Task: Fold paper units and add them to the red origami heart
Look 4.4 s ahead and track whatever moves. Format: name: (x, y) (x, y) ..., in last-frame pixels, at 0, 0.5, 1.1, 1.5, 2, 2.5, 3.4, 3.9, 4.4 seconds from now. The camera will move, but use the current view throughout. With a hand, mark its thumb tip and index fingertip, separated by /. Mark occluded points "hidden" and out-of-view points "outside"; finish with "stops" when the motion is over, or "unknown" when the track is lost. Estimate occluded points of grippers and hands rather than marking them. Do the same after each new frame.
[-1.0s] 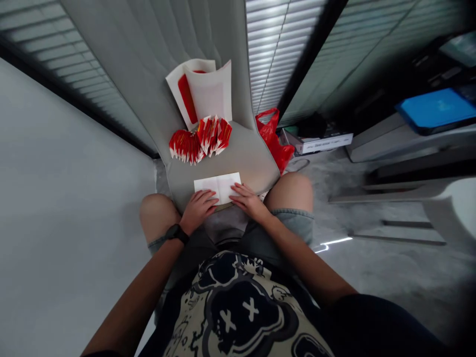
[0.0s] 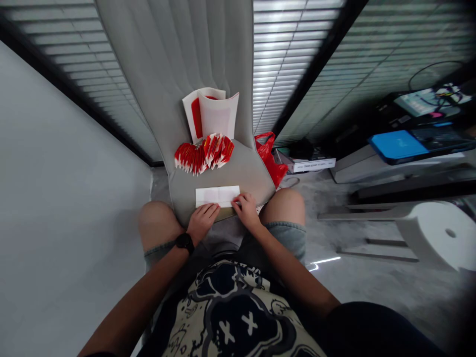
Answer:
white paper sheet with red and gold square: (218, 196) (218, 196) (217, 197) (218, 197) (217, 197) (217, 198) (212, 197) (215, 192) (219, 187)
left hand: (215, 215)/(222, 208) (213, 221)/(220, 208) (211, 222)/(216, 206) (212, 221)/(215, 206) (212, 219)/(208, 203) (212, 219)/(199, 204) (219, 224)/(221, 209) (213, 222)/(215, 209) (216, 201)/(222, 199)
right hand: (233, 201)/(232, 201) (234, 202)/(233, 200) (234, 204)/(230, 196) (215, 220)/(214, 204) (226, 218)/(231, 200) (226, 217)/(232, 200) (221, 195)/(222, 185) (221, 187)/(221, 186) (223, 200)/(221, 197)

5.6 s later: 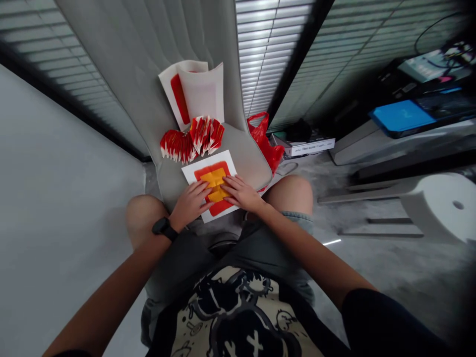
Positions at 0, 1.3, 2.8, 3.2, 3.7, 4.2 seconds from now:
left hand: (213, 204)/(213, 190) (215, 207)/(216, 197) (213, 205)/(213, 198) (213, 205)/(212, 197) (215, 209)/(217, 200) (215, 209)/(215, 201)
right hand: (225, 198)/(219, 186) (228, 203)/(223, 191) (227, 200)/(223, 193) stops

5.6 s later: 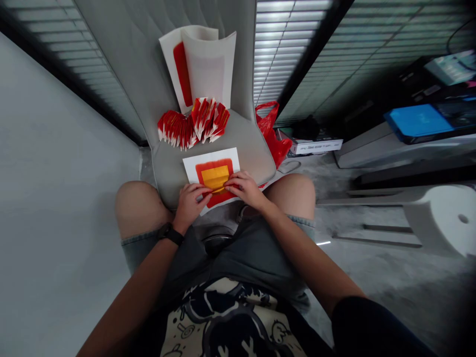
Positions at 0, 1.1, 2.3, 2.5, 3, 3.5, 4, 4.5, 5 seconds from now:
left hand: (210, 194)/(211, 191) (207, 190)/(209, 186) (204, 201)/(214, 190) (205, 202)/(214, 190) (200, 205)/(200, 188) (214, 208)/(210, 191) (201, 199)/(202, 185) (203, 200)/(201, 181) (203, 206)/(206, 192)
right hand: (226, 188)/(223, 186) (224, 182)/(224, 181) (236, 178)/(231, 174) (219, 193)/(209, 182) (231, 193)/(233, 177) (236, 190)/(234, 178) (245, 186)/(241, 178) (231, 181)/(231, 171) (229, 192)/(224, 186)

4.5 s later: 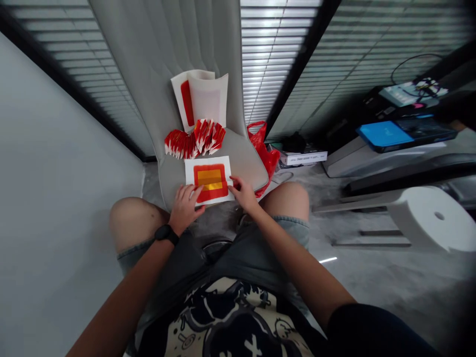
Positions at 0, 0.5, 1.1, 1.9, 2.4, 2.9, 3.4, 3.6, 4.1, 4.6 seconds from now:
left hand: (204, 204)/(202, 187) (204, 210)/(207, 197) (205, 209)/(207, 197) (208, 209)/(213, 196) (207, 208)/(211, 200) stops
right hand: (229, 187)/(228, 178) (227, 196)/(223, 192) (217, 206)/(215, 193) (217, 206)/(214, 192) (219, 204)/(214, 195) stops

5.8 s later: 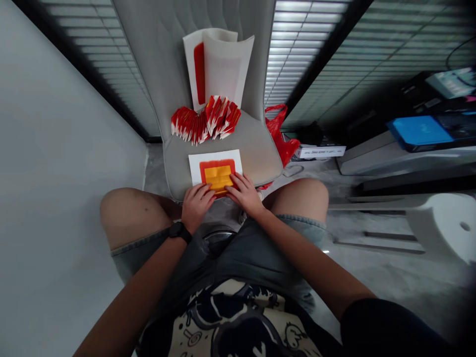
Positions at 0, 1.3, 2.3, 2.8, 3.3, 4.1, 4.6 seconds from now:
white paper sheet with red and gold square: (217, 175) (217, 180) (217, 178) (217, 179) (227, 203) (222, 190) (228, 197)
left hand: (214, 198)/(217, 193) (212, 196)/(210, 181) (213, 199)/(216, 191) (214, 201)/(218, 193) (215, 203)/(218, 200) (205, 183)/(208, 181) (196, 211)/(200, 204)
right hand: (228, 193)/(224, 188) (231, 189)/(228, 177) (228, 195)/(223, 188) (230, 196)/(223, 191) (236, 198)/(234, 198) (256, 178)/(249, 166) (244, 182)/(242, 178)

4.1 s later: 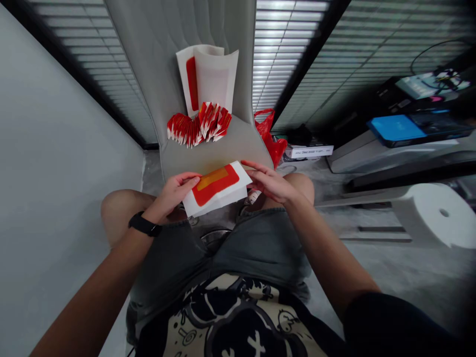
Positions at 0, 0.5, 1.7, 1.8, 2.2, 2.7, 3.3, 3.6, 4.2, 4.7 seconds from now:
white paper sheet with red and gold square: (216, 186) (222, 194) (231, 209) (231, 207) (224, 178) (212, 165) (209, 171) (204, 172) (202, 176) (202, 175)
left hand: (200, 180)/(202, 179) (191, 204)/(194, 198) (221, 213)/(224, 209) (221, 209)/(223, 208) (208, 181)/(211, 180) (207, 181)/(213, 178) (211, 189)/(215, 181) (201, 187)/(208, 182) (198, 187)/(198, 175) (200, 189)/(193, 172)
right hand: (246, 173)/(240, 163) (236, 179)/(235, 176) (245, 194)/(238, 181) (244, 191)/(238, 180) (236, 169)/(235, 170) (233, 176)/(229, 175) (225, 185)/(219, 183) (223, 181)/(219, 177) (202, 167)/(198, 161) (208, 188)/(206, 170)

